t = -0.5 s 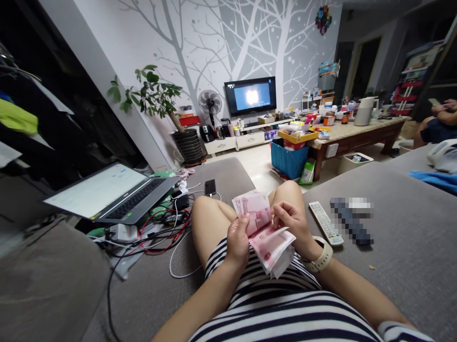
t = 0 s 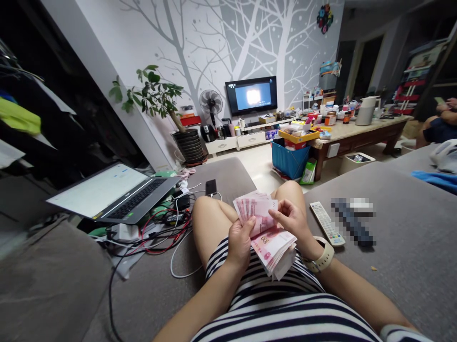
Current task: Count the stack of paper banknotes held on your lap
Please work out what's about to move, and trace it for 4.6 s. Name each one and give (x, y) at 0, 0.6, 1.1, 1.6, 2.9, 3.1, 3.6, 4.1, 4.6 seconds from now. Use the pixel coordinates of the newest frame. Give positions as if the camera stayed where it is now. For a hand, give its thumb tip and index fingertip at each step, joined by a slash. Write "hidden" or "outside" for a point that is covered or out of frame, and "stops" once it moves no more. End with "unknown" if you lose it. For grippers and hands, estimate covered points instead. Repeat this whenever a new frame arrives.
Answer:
stack of pink banknotes: (265, 234) (267, 235) (265, 235) (263, 233) (264, 235) (263, 236) (264, 235) (270, 243) (269, 237)
left hand: (256, 217)/(258, 212) (250, 215)/(255, 215) (246, 214)/(253, 214) (251, 214)/(256, 212) (246, 214)/(253, 211) (247, 215)/(253, 211) (253, 215)/(255, 212) (261, 227)/(263, 225) (255, 221)/(259, 221)
right hand: (270, 211)/(278, 214) (272, 208)/(278, 217) (272, 210)/(275, 218) (273, 209)/(275, 218) (271, 211)/(274, 217) (271, 211)/(274, 218) (271, 209)/(274, 214) (263, 220)/(263, 221) (269, 211)/(272, 211)

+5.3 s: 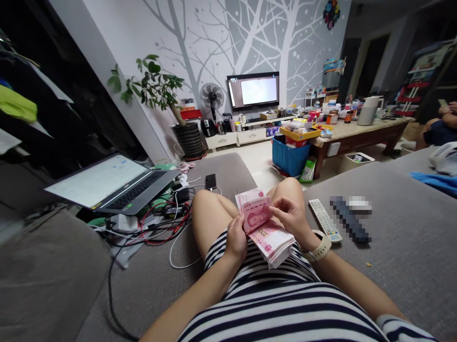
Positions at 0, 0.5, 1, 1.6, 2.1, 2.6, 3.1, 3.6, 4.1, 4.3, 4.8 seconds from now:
right hand: (268, 208)/(273, 210) (276, 198)/(275, 207) (271, 203)/(273, 211) (271, 205)/(270, 211) (272, 203)/(273, 210) (270, 205)/(273, 211) (270, 205)/(273, 213) (271, 205)/(272, 213) (268, 207)/(270, 211) stops

